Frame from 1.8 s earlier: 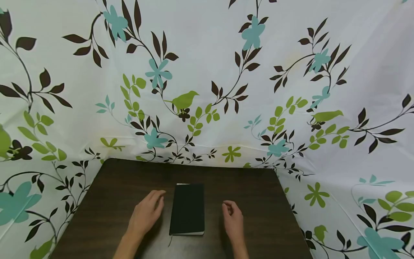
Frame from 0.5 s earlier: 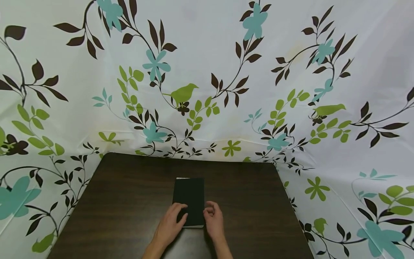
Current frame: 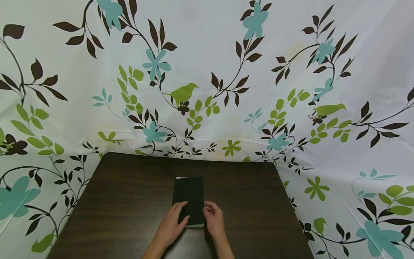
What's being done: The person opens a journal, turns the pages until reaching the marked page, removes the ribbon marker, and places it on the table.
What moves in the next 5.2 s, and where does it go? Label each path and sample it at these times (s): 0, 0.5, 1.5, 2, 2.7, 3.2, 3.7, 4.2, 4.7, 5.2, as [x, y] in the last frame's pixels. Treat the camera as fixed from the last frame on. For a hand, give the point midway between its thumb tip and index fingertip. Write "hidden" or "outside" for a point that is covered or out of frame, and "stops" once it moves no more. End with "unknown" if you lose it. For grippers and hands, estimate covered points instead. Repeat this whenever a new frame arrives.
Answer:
black journal with white pages: [189, 201] [188, 201] [188, 200] [186, 198] [181, 198] [180, 197] [178, 197] [180, 196] [178, 197] [175, 199]
left hand: [186, 212] [192, 215] [174, 206] [168, 207] [160, 212] [159, 211] [158, 210] [159, 210] [156, 212] [151, 214]
right hand: [201, 210] [195, 202] [201, 208] [197, 214] [198, 214] [191, 207] [171, 208] [164, 213] [175, 217] [185, 219]

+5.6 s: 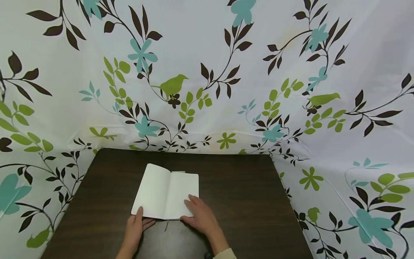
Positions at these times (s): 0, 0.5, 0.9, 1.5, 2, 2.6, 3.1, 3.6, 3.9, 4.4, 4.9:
left hand: [139, 210] [139, 210] [139, 210] [139, 210] [139, 211] [141, 210] [147, 212] stops
right hand: [180, 212] [179, 216] [180, 214] [190, 203] [171, 205] [158, 216] [156, 216] [170, 215] [180, 211] [181, 214] [182, 218]

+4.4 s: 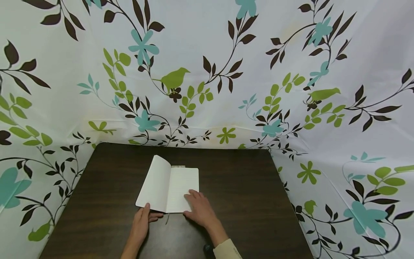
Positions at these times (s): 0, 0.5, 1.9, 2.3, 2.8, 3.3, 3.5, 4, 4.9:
right hand: [181, 207] [183, 211] [168, 204] [162, 209] [159, 213] [160, 212] [160, 214] [174, 210] [180, 209]

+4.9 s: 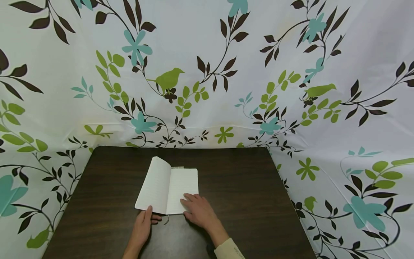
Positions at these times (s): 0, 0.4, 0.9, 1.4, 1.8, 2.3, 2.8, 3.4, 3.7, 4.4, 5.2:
right hand: [179, 210] [179, 210] [185, 201] [184, 195] [175, 196] [159, 209] [155, 213] [171, 210] [178, 207] [180, 209] [187, 196]

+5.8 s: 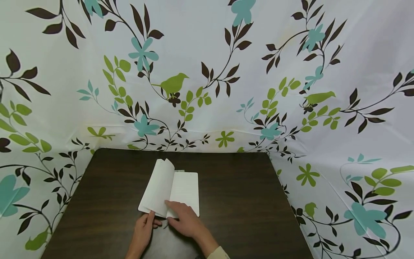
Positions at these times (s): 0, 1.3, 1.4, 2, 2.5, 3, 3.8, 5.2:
right hand: [163, 213] [173, 214] [175, 214] [180, 212] [183, 211] [188, 199] [163, 208] [171, 213]

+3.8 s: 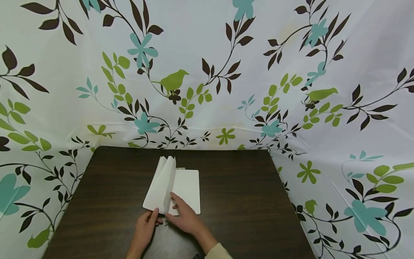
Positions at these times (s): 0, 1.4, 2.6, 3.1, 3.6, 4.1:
right hand: [164, 206] [172, 210] [186, 208] [188, 193] [174, 199] [163, 207]

